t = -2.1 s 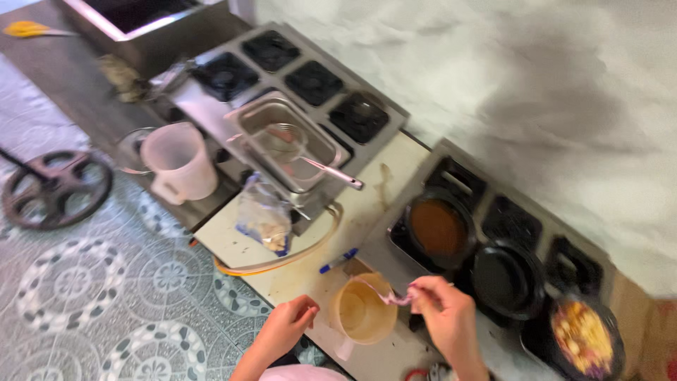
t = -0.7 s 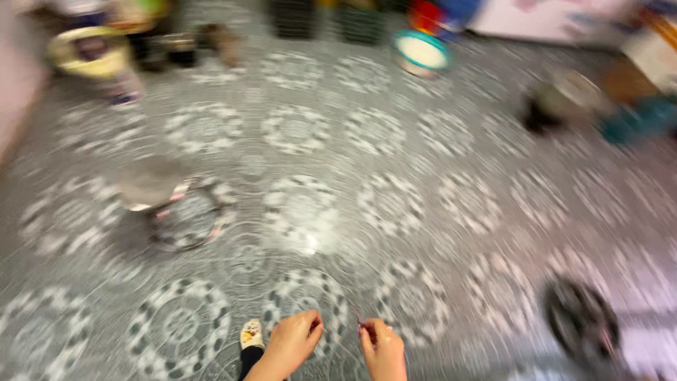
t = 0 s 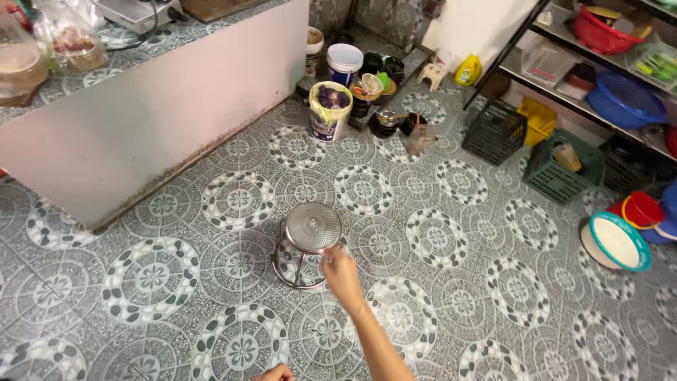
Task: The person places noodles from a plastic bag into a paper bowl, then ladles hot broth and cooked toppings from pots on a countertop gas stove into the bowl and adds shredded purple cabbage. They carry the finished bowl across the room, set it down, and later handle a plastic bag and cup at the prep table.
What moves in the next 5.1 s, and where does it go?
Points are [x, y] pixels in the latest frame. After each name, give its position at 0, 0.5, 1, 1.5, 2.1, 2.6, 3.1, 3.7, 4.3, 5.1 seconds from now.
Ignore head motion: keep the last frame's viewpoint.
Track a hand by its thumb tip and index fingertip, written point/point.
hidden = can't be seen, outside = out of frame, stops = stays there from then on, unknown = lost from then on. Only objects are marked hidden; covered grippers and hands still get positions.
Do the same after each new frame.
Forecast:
left hand: [305, 364]/[305, 363] [323, 349]/[321, 348] outside outside outside outside outside outside outside outside
right hand: [324, 254]/[326, 246] [315, 335]/[309, 329] outside outside outside outside unknown

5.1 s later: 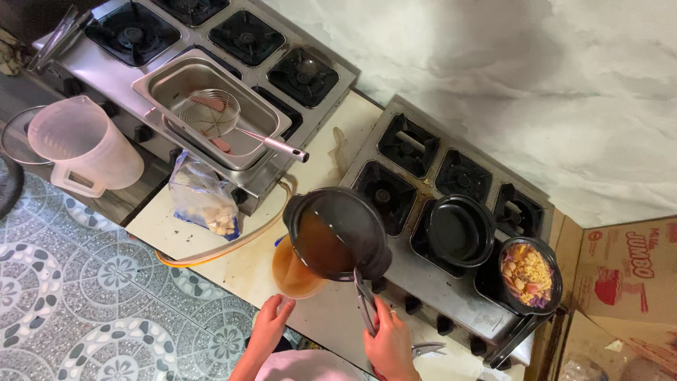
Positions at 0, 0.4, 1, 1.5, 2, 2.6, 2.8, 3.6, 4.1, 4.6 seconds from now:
translucent orange measuring jug: [297, 271] [296, 275] [294, 279] [301, 265] [300, 261] [311, 275] [314, 285] outside outside outside
black clay pot: [337, 234] [317, 243] [315, 258] [349, 217] [387, 187] [382, 190] [382, 190] [382, 190] hidden hidden
metal pot gripper: [365, 302] [357, 309] [365, 308] [373, 281] [391, 230] [386, 261] [357, 324] [357, 346] hidden hidden
left hand: [296, 296]/[290, 299] [293, 296]/[291, 296] [292, 294]/[290, 298] [288, 293]/[287, 299] [291, 294]/[293, 298] [305, 313]/[308, 315] [303, 324]/[306, 325] outside outside outside
right hand: [368, 330]/[375, 294] [366, 327]/[371, 295] [380, 330]/[380, 294] [373, 302]/[375, 281] [384, 238]/[382, 233] [386, 273]/[381, 258] [360, 330]/[360, 306] outside outside outside

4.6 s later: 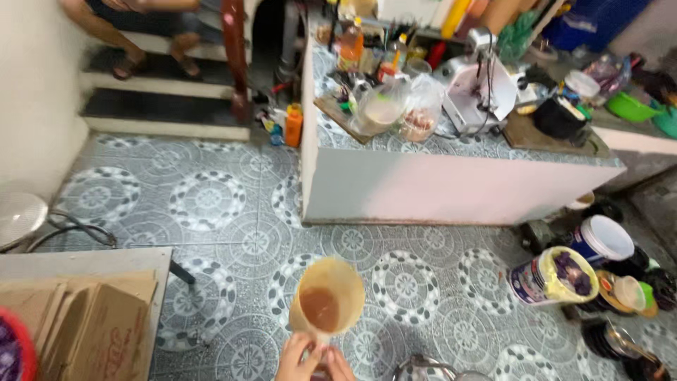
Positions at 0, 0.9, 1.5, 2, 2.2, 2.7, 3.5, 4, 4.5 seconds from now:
translucent orange measuring jug: [328, 298] [321, 74] [342, 75] [342, 85] stops
small clear plastic bag: hidden hidden hidden outside outside outside outside [346, 19] [334, 31]
left hand: [330, 340]/[324, 329] [291, 127]/[295, 131] [311, 76]/[314, 80] [328, 46]/[329, 47] [328, 41]/[330, 43] outside [326, 15]/[326, 26] [329, 40]/[336, 35] [326, 58]/[328, 58]
right hand: [323, 332]/[312, 319] [331, 120]/[321, 124] [355, 106]/[356, 113] [350, 79]/[350, 83] [334, 70]/[334, 73] [339, 66]/[340, 64] [340, 37]/[349, 43] [337, 70]/[336, 71] [331, 71]/[327, 74]

